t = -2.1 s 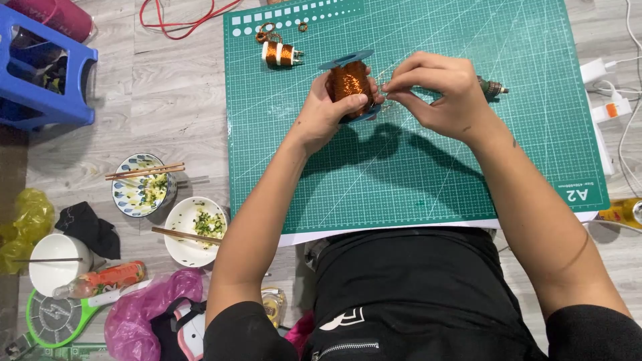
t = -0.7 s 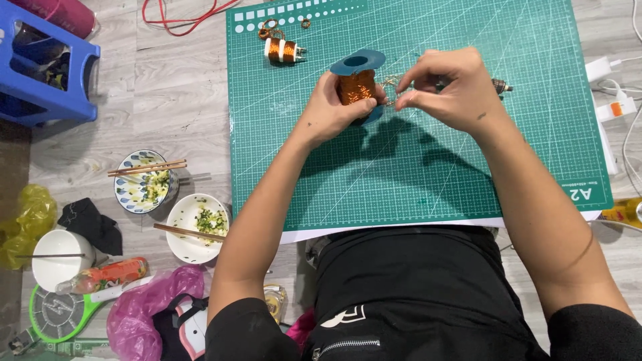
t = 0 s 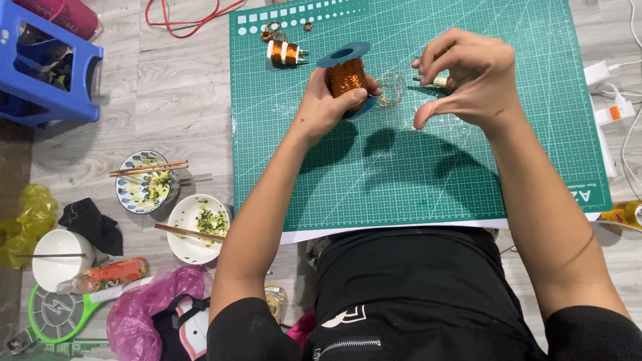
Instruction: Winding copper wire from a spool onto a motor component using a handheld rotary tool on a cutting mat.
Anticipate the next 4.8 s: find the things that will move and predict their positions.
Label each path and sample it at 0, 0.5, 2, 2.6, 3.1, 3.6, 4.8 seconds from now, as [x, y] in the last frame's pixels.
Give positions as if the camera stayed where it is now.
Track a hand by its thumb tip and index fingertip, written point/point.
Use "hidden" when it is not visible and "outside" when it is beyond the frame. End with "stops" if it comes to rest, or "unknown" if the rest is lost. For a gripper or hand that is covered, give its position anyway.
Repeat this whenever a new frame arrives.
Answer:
blue spool of copper wire: [347, 79] [347, 81] [322, 76] [298, 64] [286, 59] [273, 55] [267, 51]
loose tangle of thin wire: [390, 90] [390, 94] [382, 142] [397, 127] [442, 128] [437, 118] [464, 132]
left hand: [368, 94]/[362, 65] [367, 97]/[362, 69] [349, 95]/[345, 56] [321, 80]/[312, 41] [305, 71]/[299, 37] [295, 64]/[284, 28] [282, 57]/[275, 26]
right hand: [415, 125]/[427, 86] [469, 59]/[432, 49] [410, 125]/[401, 81] [465, 87]/[457, 81] [548, 66]/[550, 29] [577, 31]/[563, 12] [602, 43]/[583, 77]

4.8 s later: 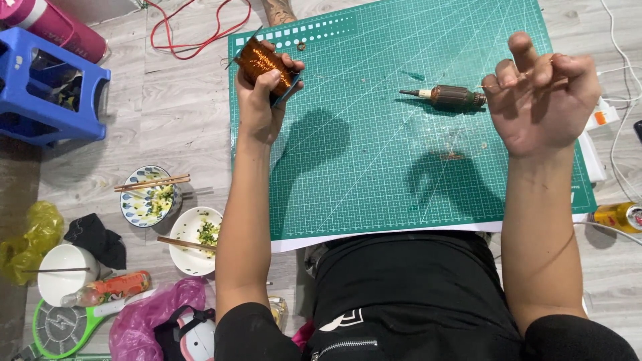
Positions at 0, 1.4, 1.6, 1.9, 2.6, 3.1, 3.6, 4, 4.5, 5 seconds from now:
blue spool of copper wire: [265, 68] [323, 93] [326, 94] [324, 92] [315, 84] [343, 101] [343, 103] [341, 105] [356, 111] [357, 116]
loose tangle of thin wire: [446, 138] [461, 124] [461, 124] [461, 124] hidden hidden hidden hidden hidden hidden
left hand: [279, 73]/[272, 46] [346, 111]/[342, 75] [349, 113]/[343, 77] [347, 107]/[342, 82] [339, 97]/[332, 72] [364, 123]/[358, 98] [361, 119]/[357, 94] [349, 105]/[354, 87] [368, 112]/[362, 94] [366, 134]/[370, 88]
right hand: [563, 56]/[545, 86] [356, 121]/[359, 102] [352, 116]/[354, 103] [358, 111]/[351, 101] [346, 111]/[338, 86] [371, 121]/[364, 110] [394, 119]/[372, 99] [401, 101]/[382, 103] [411, 95]/[401, 99] [405, 101]/[399, 101]

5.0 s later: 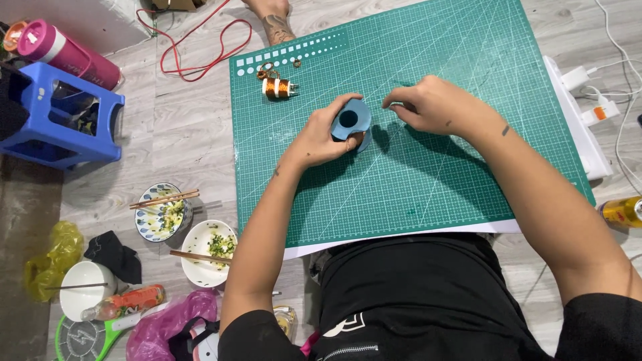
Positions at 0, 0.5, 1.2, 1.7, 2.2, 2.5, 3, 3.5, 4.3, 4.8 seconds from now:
left hand: [362, 141]/[362, 97] [357, 154]/[355, 89] [337, 142]/[341, 111] [330, 133]/[332, 125] [331, 132]/[336, 120] [326, 135]/[338, 121] [330, 147]/[330, 137] [330, 135]/[330, 132] [335, 126]/[339, 118] [335, 128]/[339, 120]
right hand: [398, 108]/[393, 108] [402, 109]/[393, 107] [403, 108]/[394, 107] [403, 108]/[395, 106] [401, 109]/[395, 106] [401, 108]/[393, 104] [402, 110]/[395, 105] [401, 109]/[394, 106] [396, 106]/[368, 83] [391, 121]/[364, 104]

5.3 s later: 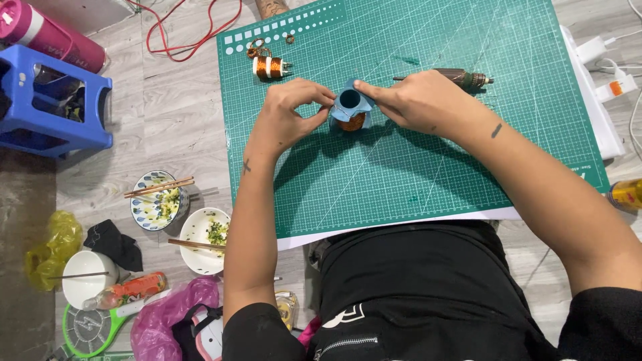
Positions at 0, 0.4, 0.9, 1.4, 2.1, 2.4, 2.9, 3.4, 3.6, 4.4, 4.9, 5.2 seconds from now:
blue spool of copper wire: [351, 107] [350, 104] [349, 104] [349, 103] [345, 107] [352, 106] [348, 110] [362, 114] [344, 96] [325, 81] [346, 105] [340, 104]
left hand: [328, 111]/[331, 104] [330, 102]/[331, 99] [329, 98]/[334, 93] [334, 92]/[335, 91] [352, 125]/[342, 68] [362, 117]/[345, 78] [349, 120]/[342, 83] [353, 113]/[358, 86] [307, 98]/[339, 66] [290, 77]/[328, 53] [348, 98]/[336, 82] [305, 84]/[343, 84]
right hand: [382, 105]/[360, 80] [380, 101]/[362, 77] [386, 99]/[361, 77] [388, 100]/[362, 77] [380, 99]/[356, 87] [381, 96]/[358, 86] [415, 68]/[404, 65] [420, 52]/[410, 51] [389, 102]/[382, 104] [376, 121]/[355, 122] [379, 88]/[376, 92] [372, 102]/[373, 113]

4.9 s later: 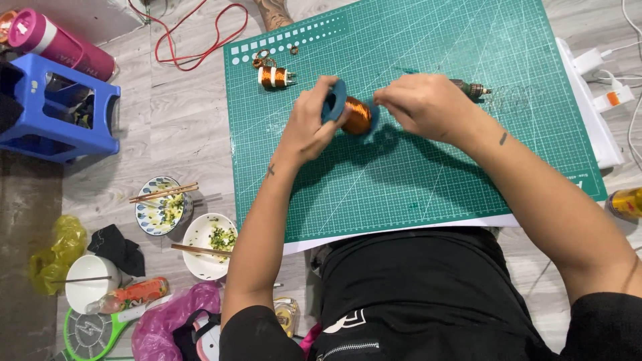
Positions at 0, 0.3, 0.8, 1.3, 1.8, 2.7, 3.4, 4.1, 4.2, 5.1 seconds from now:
blue spool of copper wire: [351, 113] [345, 112] [331, 83] [328, 81] [338, 83] [343, 85] [343, 86] [351, 94] [350, 94] [334, 83]
left hand: [353, 107]/[341, 91] [312, 93]/[349, 93] [291, 75]/[346, 91] [294, 78]/[344, 76] [308, 80]/[353, 75] [313, 79]/[358, 84] [314, 82]/[356, 85] [320, 82]/[339, 75] [320, 81]/[339, 74] [302, 77]/[348, 82]
right hand: [383, 97]/[380, 101] [376, 110]/[376, 121] [368, 121]/[359, 112] [368, 114]/[378, 104] [374, 111]/[372, 102] [372, 116]/[380, 112] [371, 115]/[367, 113] [368, 124]/[368, 118] [368, 122]/[368, 115] [369, 109]/[383, 115]

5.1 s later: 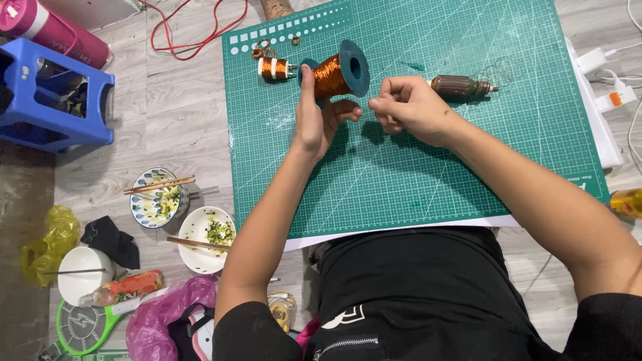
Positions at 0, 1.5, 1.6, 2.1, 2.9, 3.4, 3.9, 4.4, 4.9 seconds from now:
blue spool of copper wire: [336, 75] [366, 114] [360, 109] [366, 108] [342, 86] [336, 85] [341, 85] [344, 85] [334, 83]
left hand: [303, 69]/[351, 75] [352, 104]/[363, 88] [338, 98]/[359, 85] [362, 99]/[357, 89] [324, 75]/[325, 65] [315, 76]/[314, 62] [319, 76]/[323, 66] [326, 79]/[327, 64] [313, 73]/[319, 62]
right hand: [372, 103]/[386, 110] [399, 71]/[392, 72] [396, 92]/[384, 91] [385, 99]/[377, 104] [376, 125]/[366, 123] [351, 163]/[351, 163] [360, 166]/[355, 162] [363, 162]/[361, 159] [353, 153]/[349, 151]

